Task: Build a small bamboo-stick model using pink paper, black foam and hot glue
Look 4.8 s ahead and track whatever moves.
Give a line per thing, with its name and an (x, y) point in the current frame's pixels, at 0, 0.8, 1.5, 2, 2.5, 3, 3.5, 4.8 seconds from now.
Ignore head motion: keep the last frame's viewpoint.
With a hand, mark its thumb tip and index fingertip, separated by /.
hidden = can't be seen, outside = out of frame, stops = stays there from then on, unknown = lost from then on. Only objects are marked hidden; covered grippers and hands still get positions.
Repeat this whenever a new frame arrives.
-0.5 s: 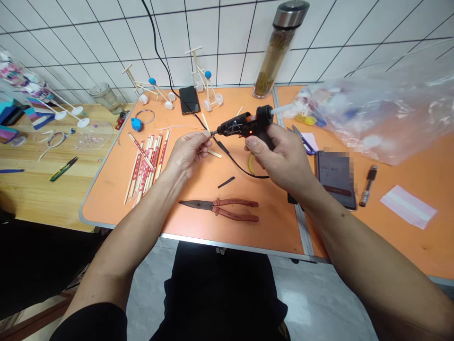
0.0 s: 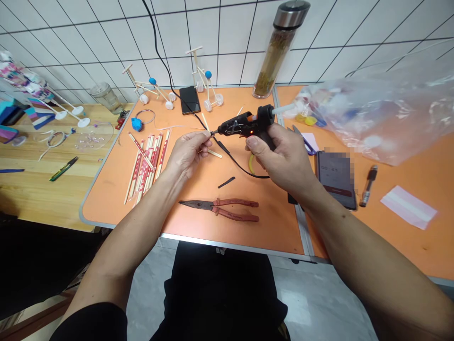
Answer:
black hot glue gun: (250, 126) (250, 125) (273, 119) (260, 130) hidden hidden hidden hidden
short bamboo stick with black foam tip: (206, 124) (207, 124) (209, 125) (215, 129) (227, 140) (231, 147) (232, 148) (233, 140)
left hand: (215, 131)/(210, 137) (215, 130)/(210, 138) (219, 132)/(213, 139) (224, 138)/(219, 144) (231, 150)/(226, 155) (234, 154)/(231, 159) (232, 154)/(231, 158) (225, 148)/(228, 152)
right hand: (243, 136)/(245, 140) (242, 136)/(244, 139) (267, 118)/(274, 130) (260, 133)/(272, 142) (227, 129)/(230, 137) (220, 136)/(231, 140) (220, 138)/(230, 140) (225, 127)/(233, 130)

